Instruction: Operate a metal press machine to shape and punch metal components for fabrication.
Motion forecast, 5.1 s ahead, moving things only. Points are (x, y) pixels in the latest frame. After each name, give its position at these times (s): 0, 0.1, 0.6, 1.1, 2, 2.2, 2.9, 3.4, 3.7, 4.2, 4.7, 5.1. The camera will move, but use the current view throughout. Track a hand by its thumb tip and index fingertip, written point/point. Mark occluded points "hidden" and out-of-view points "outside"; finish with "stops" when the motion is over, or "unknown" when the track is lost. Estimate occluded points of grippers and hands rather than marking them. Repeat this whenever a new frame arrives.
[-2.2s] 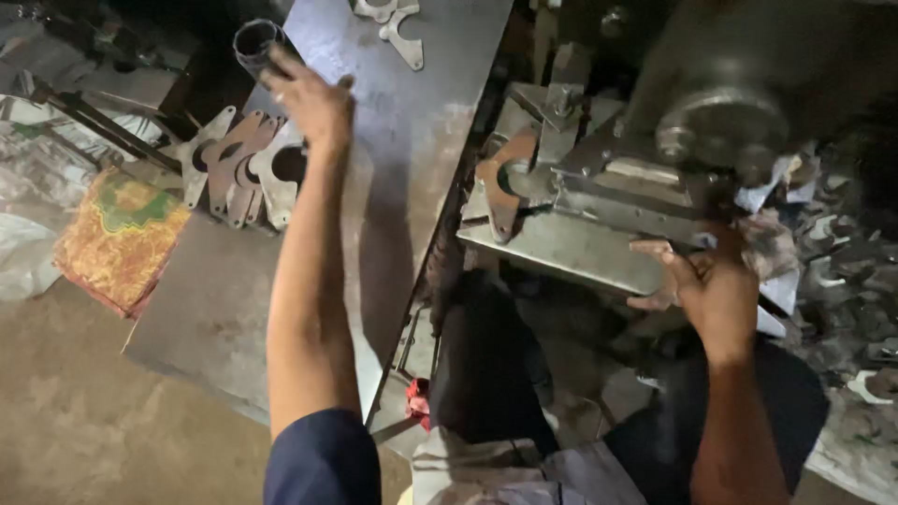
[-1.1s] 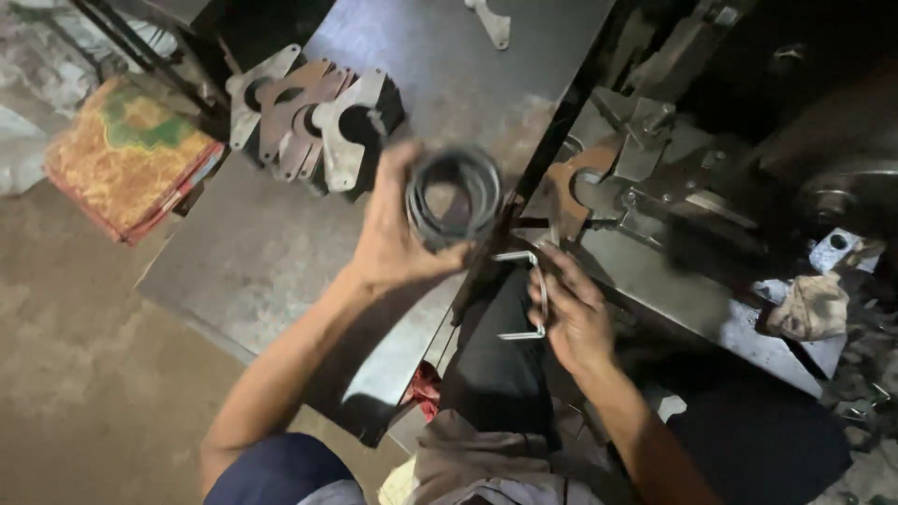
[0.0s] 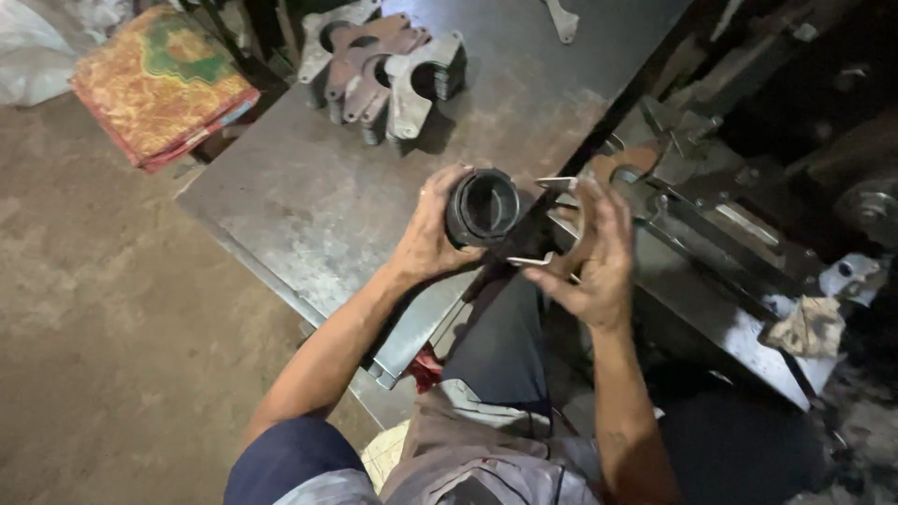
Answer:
black cylindrical pipe piece: (484, 208) (487, 216) (493, 223) (496, 230) (505, 248) (503, 244) (459, 202) (268, 114) (277, 114) (294, 113) stops
bent U-shaped metal bracket: (572, 231) (552, 238) (537, 237) (534, 249) (536, 273) (529, 265) (631, 295) (709, 371) (868, 441) hidden hidden hidden
flat notched plate, one side rusty: (612, 163) (612, 163) (612, 163) (612, 163) (612, 163) (612, 163) (612, 163) (612, 163) (612, 163) (612, 163) (589, 152) (664, 208)
left hand: (489, 245)/(463, 171) (485, 249)/(468, 172) (490, 260)/(472, 184) (489, 262)/(479, 188) (495, 296)/(503, 213) (490, 291)/(495, 205) (449, 256)/(466, 184) (269, 139)/(282, 107) unknown
right hand: (528, 271)/(588, 186) (505, 271)/(567, 184) (489, 267)/(545, 183) (495, 275)/(550, 191) (493, 298)/(539, 216) (489, 290)/(534, 206) (560, 311)/(640, 227) (666, 380)/(731, 329) (818, 434)/outside (671, 345)/(694, 326) (537, 332)/(546, 304) (656, 299)/(625, 280)

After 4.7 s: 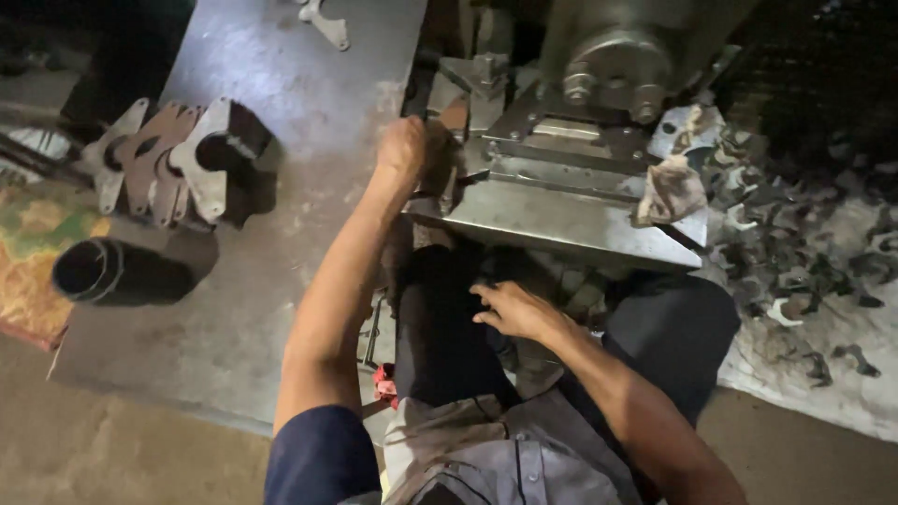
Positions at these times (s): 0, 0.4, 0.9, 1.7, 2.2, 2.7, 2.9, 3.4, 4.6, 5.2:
stack of flat notched metal plates: (443, 147) (443, 147) (443, 147) (443, 147) (443, 147) (453, 165) (448, 157) (385, 223) (251, 331) (249, 357)
flat notched plate, one side rusty: (441, 137) (488, 164) (470, 180) (449, 143) (453, 137) (454, 141) (452, 139) hidden hidden hidden
left hand: (421, 137)/(415, 134) (478, 167)/(462, 169) (449, 172)/(449, 172) (431, 127)/(429, 135) (441, 133)/(434, 126) (438, 138)/(432, 135) (433, 147)/(430, 144) (379, 224)/(364, 200) (285, 338)/(262, 298) (317, 355)/(295, 337)
right hand: (476, 320)/(472, 290) (540, 239)/(512, 236) (521, 256)/(506, 260) (511, 265)/(507, 265) (504, 270)/(505, 266) (506, 263)/(507, 260) (509, 261)/(509, 260) (517, 265)/(515, 260) (343, 322)/(342, 276) (328, 354)/(321, 316)

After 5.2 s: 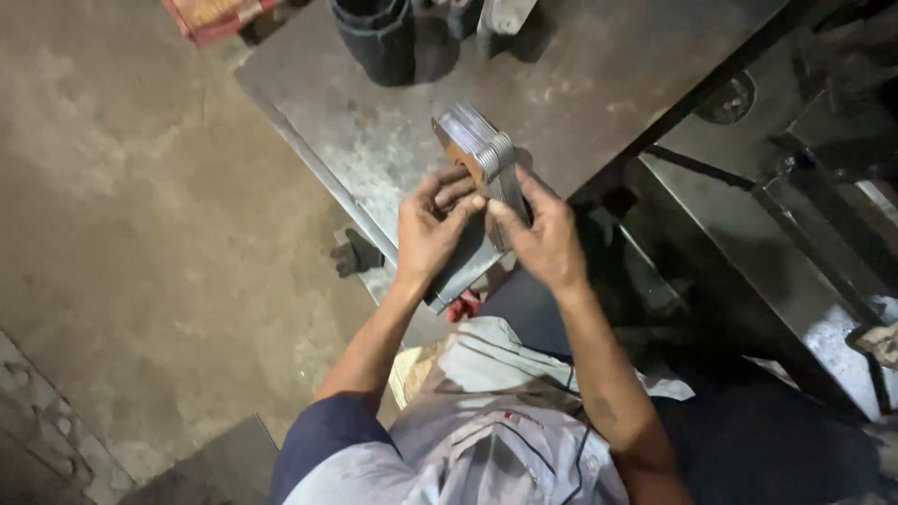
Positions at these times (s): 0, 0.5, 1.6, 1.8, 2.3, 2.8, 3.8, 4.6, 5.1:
stack of flat notched metal plates: (484, 166) (478, 180) (471, 183) (473, 186) (474, 187) (478, 195) (474, 201) (463, 197) (455, 197)
left hand: (478, 200)/(466, 168) (491, 205)/(455, 180) (465, 213)/(447, 188) (464, 217)/(449, 187) (464, 210)/(445, 185) (468, 216)/(454, 189) (474, 218)/(464, 196) (468, 216)/(462, 193) (458, 213)/(453, 197)
right hand: (496, 209)/(509, 168) (502, 206)/(502, 175) (484, 229)/(493, 205) (482, 235)/(488, 212) (475, 227)/(502, 191) (487, 231)/(513, 173) (527, 218)/(543, 158) (549, 206)/(558, 168) (573, 214)/(536, 198)

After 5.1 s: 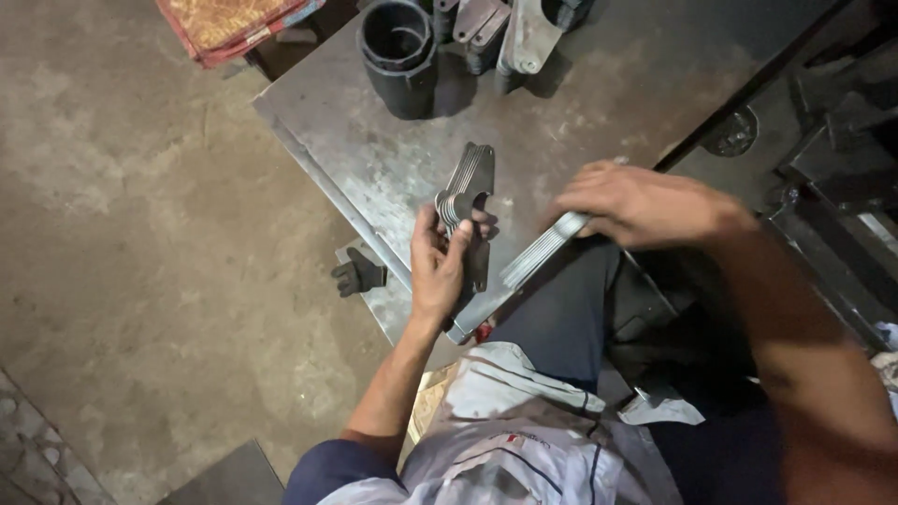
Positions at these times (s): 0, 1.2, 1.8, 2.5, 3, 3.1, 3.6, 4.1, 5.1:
stack of flat notched metal plates: (467, 208) (573, 206) (698, 210) outside outside outside outside outside outside
left hand: (468, 223)/(462, 208) (492, 203)/(496, 186) (566, 192)/(554, 181) (622, 204)/(620, 189) (754, 94)/(755, 75) (739, 99)/(739, 80) (723, 113)/(725, 104) (723, 93)/(723, 84) (699, 152)/(736, 94)
right hand: (583, 228)/(548, 210) (496, 222)/(523, 184) (541, 196)/(593, 148) (690, 170)/(760, 122) (703, 156)/(756, 102) (699, 157)/(748, 102) (673, 159)/(717, 116) (749, 174)/(759, 160) (701, 186)/(735, 173)

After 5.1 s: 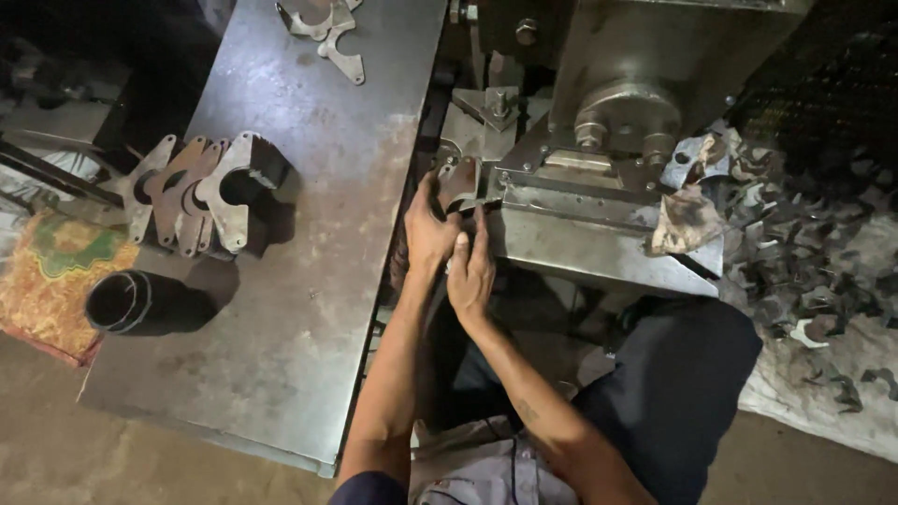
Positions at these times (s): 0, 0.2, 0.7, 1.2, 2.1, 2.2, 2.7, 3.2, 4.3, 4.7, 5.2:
stack of flat notched metal plates: (456, 189) (458, 186) (447, 165) (446, 163) (427, 211) stops
flat notched plate, one side rusty: hidden hidden hidden (456, 144) (458, 161) (449, 163) (521, 243) (524, 266) (503, 280) (528, 317) (525, 291)
left hand: (449, 212)/(432, 168) (448, 211)/(429, 170) (441, 174)/(436, 141) (443, 158)/(445, 138) (442, 164)/(434, 167) (432, 160)/(431, 165) (499, 245)/(502, 266) (496, 269)/(505, 283) (468, 273)/(475, 281) (484, 305)/(487, 300) (493, 294)/(494, 280)
right hand: (462, 235)/(480, 206) (461, 223)/(479, 195) (450, 191)/(469, 164) (454, 187)/(470, 158) (528, 266)/(527, 244) (521, 272)/(518, 254) (540, 284)/(526, 282) (536, 311)/(524, 309) (525, 329)/(518, 330) (587, 288)/(542, 293) (560, 333)/(548, 344)

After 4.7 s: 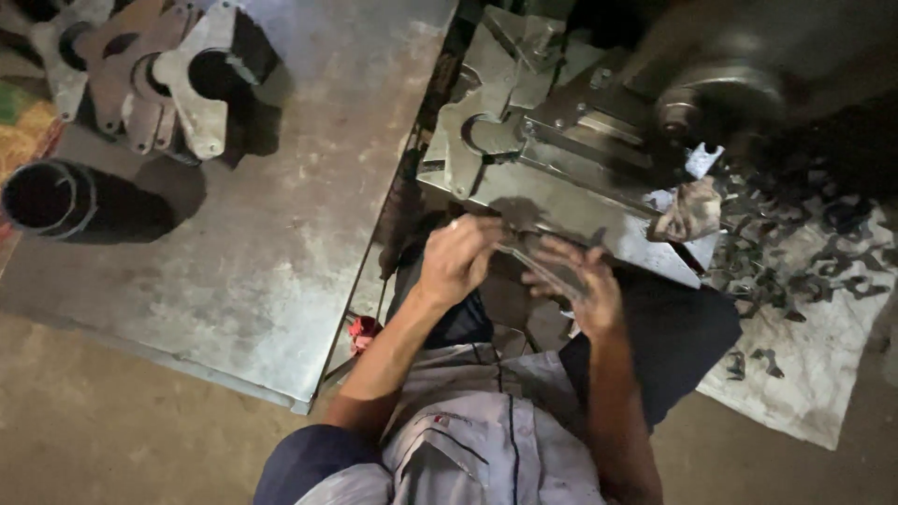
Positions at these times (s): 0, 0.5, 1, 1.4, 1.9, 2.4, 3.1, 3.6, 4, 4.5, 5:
flat notched plate, one side rusty: (533, 264) (530, 235) (541, 222) (545, 206) (559, 170) (557, 143) (554, 141) (554, 146) (587, 172) (648, 155) (648, 155)
left hand: (493, 242)/(499, 237) (503, 232)/(512, 218) (450, 150)/(435, 149) (436, 150)/(432, 153) (488, 171)/(437, 133) (479, 184)/(442, 133) (512, 221)/(501, 179) (514, 229)/(523, 199) (562, 154)/(588, 132) (573, 183)/(580, 175) (515, 156)/(512, 146)
right hand: (597, 245)/(545, 242) (555, 285)/(539, 293) (557, 269)/(541, 271) (563, 254)/(546, 258) (577, 212)/(569, 221) (569, 180)/(558, 186) (562, 175)/(552, 183) (566, 174)/(555, 183) (608, 203)/(590, 196) (602, 193)/(600, 184) (621, 197)/(616, 182)

